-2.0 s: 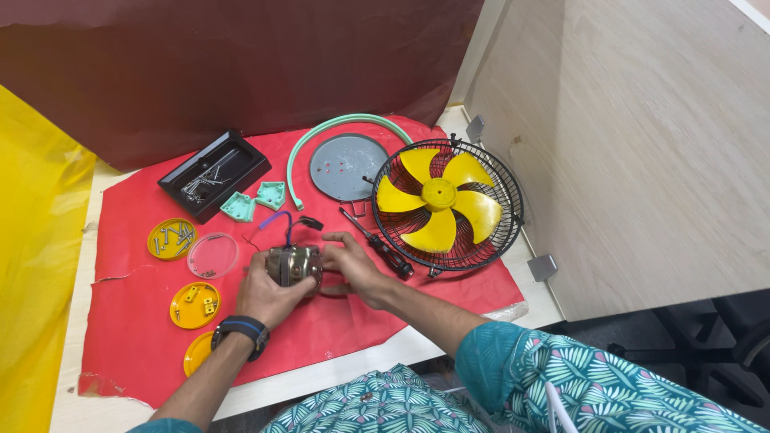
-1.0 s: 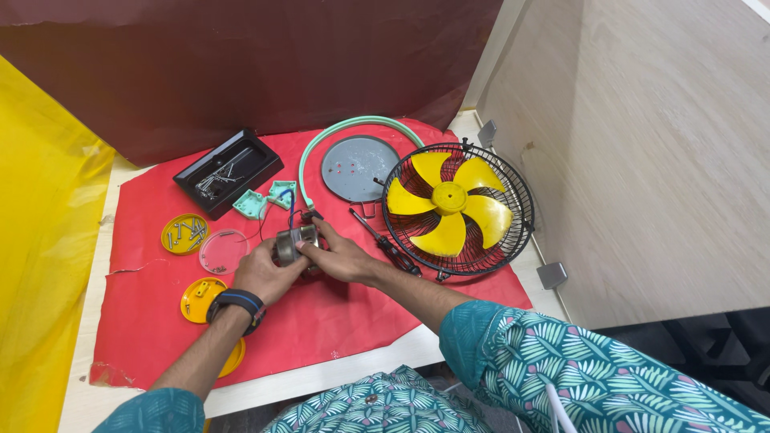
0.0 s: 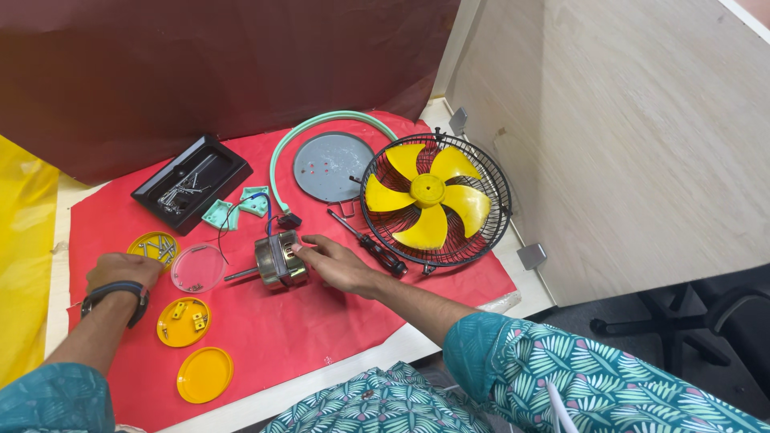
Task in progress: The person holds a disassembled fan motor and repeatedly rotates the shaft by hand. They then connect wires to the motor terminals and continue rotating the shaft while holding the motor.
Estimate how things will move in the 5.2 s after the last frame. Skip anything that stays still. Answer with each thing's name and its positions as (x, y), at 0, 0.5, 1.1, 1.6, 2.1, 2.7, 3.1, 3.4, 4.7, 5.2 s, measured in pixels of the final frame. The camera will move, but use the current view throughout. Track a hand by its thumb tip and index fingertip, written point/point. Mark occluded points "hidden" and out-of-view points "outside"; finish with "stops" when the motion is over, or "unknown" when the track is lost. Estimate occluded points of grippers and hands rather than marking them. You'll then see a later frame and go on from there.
long silver screw: hidden hidden hidden hidden (287, 238) (260, 248) (259, 248) (263, 248) hidden hidden
left hand: (155, 265)/(144, 265) (189, 238)/(184, 236) (277, 259)/(255, 221) (245, 262)/(260, 242) (266, 239)/(272, 241) (253, 248)/(250, 240) (256, 253)/(253, 246) (258, 252)/(254, 246) (157, 253)/(158, 245) (170, 259)/(165, 253)
right hand: (296, 246)/(306, 239) (305, 233)/(308, 237) (307, 242)/(312, 236) (312, 240)/(310, 241) (285, 251)/(288, 231) (266, 287)/(302, 218) (274, 291)/(285, 230) (273, 293)/(284, 230) (273, 288)/(291, 225) (275, 291)/(292, 230)

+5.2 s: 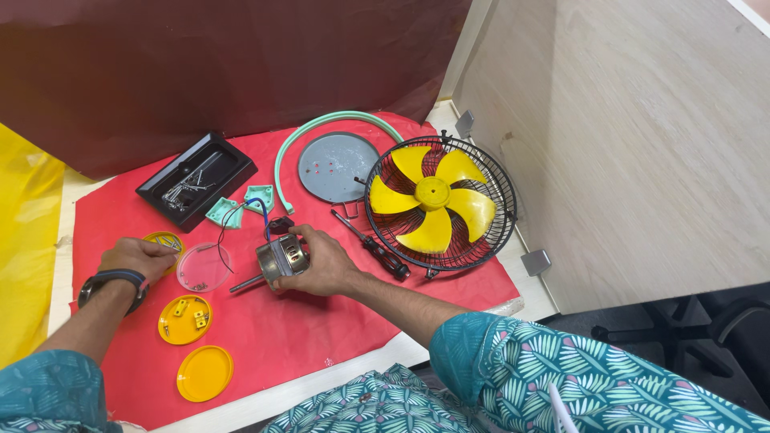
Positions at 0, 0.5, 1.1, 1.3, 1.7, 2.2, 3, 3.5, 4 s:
metal fan motor with wires: (283, 261) (282, 267) (289, 274) (286, 274) stops
left hand: (172, 257)/(168, 251) (203, 223)/(206, 221) (280, 249)/(271, 234) (288, 262)/(264, 250) (283, 263)/(265, 254) stops
right hand: (277, 291)/(294, 231) (280, 239)/(287, 222) (290, 232)/(292, 231) (291, 244)/(299, 237) (294, 240)/(289, 236) (291, 243)/(297, 238) (291, 253)/(288, 248) stops

